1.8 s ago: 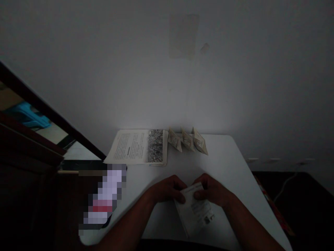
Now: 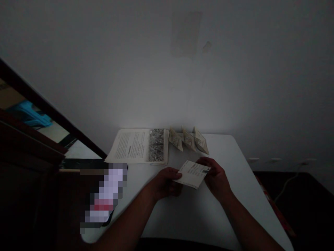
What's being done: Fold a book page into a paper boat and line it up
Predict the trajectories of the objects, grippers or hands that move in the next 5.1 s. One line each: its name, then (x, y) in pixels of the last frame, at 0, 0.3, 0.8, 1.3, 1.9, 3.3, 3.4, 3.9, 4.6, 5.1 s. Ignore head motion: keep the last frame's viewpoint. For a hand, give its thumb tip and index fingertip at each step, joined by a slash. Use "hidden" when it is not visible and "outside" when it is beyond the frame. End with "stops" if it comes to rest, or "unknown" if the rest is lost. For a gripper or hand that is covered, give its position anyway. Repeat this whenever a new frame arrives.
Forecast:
folded book page: (192, 174) (198, 185) (193, 176) (191, 173) (189, 172) (188, 172) (188, 172) (188, 172) stops
left hand: (182, 176)/(183, 182) (184, 184)/(182, 190) (186, 182)/(190, 196) (184, 178)/(182, 167) (189, 182)/(183, 169) (182, 175)/(181, 171) (182, 175)/(182, 170) (184, 178)/(182, 168) (188, 175)/(184, 160) (187, 164)/(185, 157)
right hand: (200, 173)/(201, 160) (194, 183)/(194, 177) (192, 185)/(193, 179) (194, 183)/(193, 172) (193, 180)/(193, 164) (193, 187)/(192, 158) stops

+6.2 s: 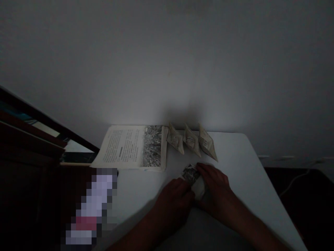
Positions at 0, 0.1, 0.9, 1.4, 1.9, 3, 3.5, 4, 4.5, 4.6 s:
folded book page: (194, 181) (194, 181) (194, 179) (193, 178) (193, 178) (191, 184) (189, 188) (190, 175) (196, 191) (196, 190)
left hand: (192, 199)/(190, 204) (192, 200)/(190, 205) (193, 204)/(202, 196) (194, 207)/(207, 192) (195, 207)/(206, 192) (191, 209)/(199, 203) (175, 185)/(178, 173) (175, 174)/(175, 186) (185, 183)/(183, 190) (184, 181)/(182, 190)
right hand: (195, 199)/(196, 168) (196, 199)/(197, 168) (210, 181)/(211, 175) (208, 179)/(211, 182) (201, 171)/(203, 174) (195, 170)/(195, 171) (200, 174)/(201, 177) (205, 175)/(204, 168) (195, 181)/(196, 185) (194, 180)/(195, 183)

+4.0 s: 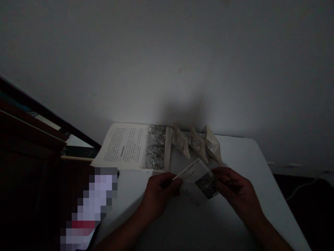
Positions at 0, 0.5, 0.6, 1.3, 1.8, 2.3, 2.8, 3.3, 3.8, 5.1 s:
folded book page: (197, 182) (204, 201) (203, 200) (202, 202) (195, 207) (193, 208) (191, 213) (191, 216) (192, 222) (190, 216)
left hand: (181, 180)/(180, 193) (191, 191)/(188, 198) (190, 189)/(187, 197) (187, 183)/(188, 192) (183, 179)/(183, 187) (182, 177)/(184, 184) (184, 178)/(185, 187) (185, 181)/(187, 189) (188, 186)/(191, 193) (184, 182)/(186, 188)
right hand: (214, 184)/(212, 176) (202, 189)/(203, 193) (202, 188)/(202, 191) (200, 187)/(202, 192) (200, 187)/(198, 193) (197, 188)/(196, 199) (200, 194)/(195, 194) (197, 194)/(192, 195) (194, 192)/(193, 200) (202, 196)/(205, 203)

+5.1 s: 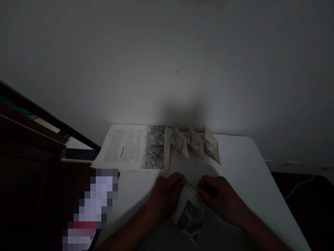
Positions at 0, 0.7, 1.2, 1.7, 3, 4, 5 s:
folded book page: (189, 213) (187, 207) (192, 217) (186, 208) (200, 225) (201, 224) (210, 208)
left hand: (183, 180)/(185, 186) (177, 175)/(180, 182) (185, 183)/(188, 190) (180, 176)/(181, 184) (192, 193)/(192, 200) (196, 194)/(193, 205) (188, 188)/(184, 199)
right hand: (201, 194)/(204, 200) (205, 190)/(209, 199) (197, 191)/(200, 200) (202, 191)/(207, 202) (199, 194)/(198, 198) (199, 191)/(200, 196) (211, 177)/(212, 183)

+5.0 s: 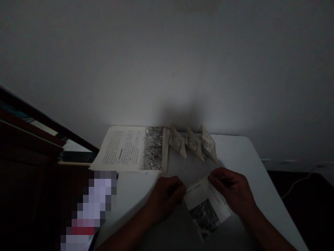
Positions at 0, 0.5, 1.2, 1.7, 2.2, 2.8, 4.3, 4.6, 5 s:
folded book page: (207, 207) (194, 211) (190, 212) (190, 211) (191, 212) (191, 214) (193, 196) (192, 200) (190, 196)
left hand: (186, 188)/(182, 198) (192, 193)/(190, 187) (191, 192)/(188, 193) (186, 193)/(186, 193) (185, 195)/(183, 195) (185, 196)/(183, 198) (187, 209)/(191, 201) (187, 217)/(187, 214) (185, 216)/(184, 218)
right hand: (208, 177)/(209, 182) (195, 186)/(195, 190) (193, 191)/(193, 192) (194, 194)/(193, 195) (194, 196)/(194, 197) (194, 198)/(194, 200) (205, 210)/(197, 203) (201, 215)/(195, 212) (199, 213)/(196, 215)

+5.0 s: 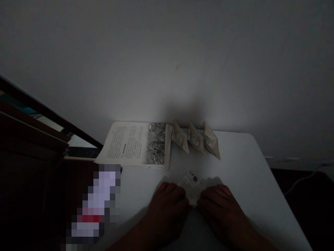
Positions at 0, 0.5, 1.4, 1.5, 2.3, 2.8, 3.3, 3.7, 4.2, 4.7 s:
left hand: (187, 207)/(186, 210) (187, 214)/(190, 209) (186, 213)/(187, 210) (185, 211)/(186, 210) (183, 215)/(187, 206) (181, 209)/(185, 197) (179, 213)/(187, 200) (183, 212)/(189, 198) (184, 210)/(191, 190) (191, 207)/(194, 180)
right hand: (201, 205)/(198, 208) (201, 212)/(197, 211) (200, 213)/(198, 211) (200, 213)/(197, 210) (201, 214)/(197, 207) (199, 214)/(203, 197) (199, 213)/(200, 198) (200, 213)/(198, 201) (200, 210)/(197, 204) (201, 206)/(191, 194)

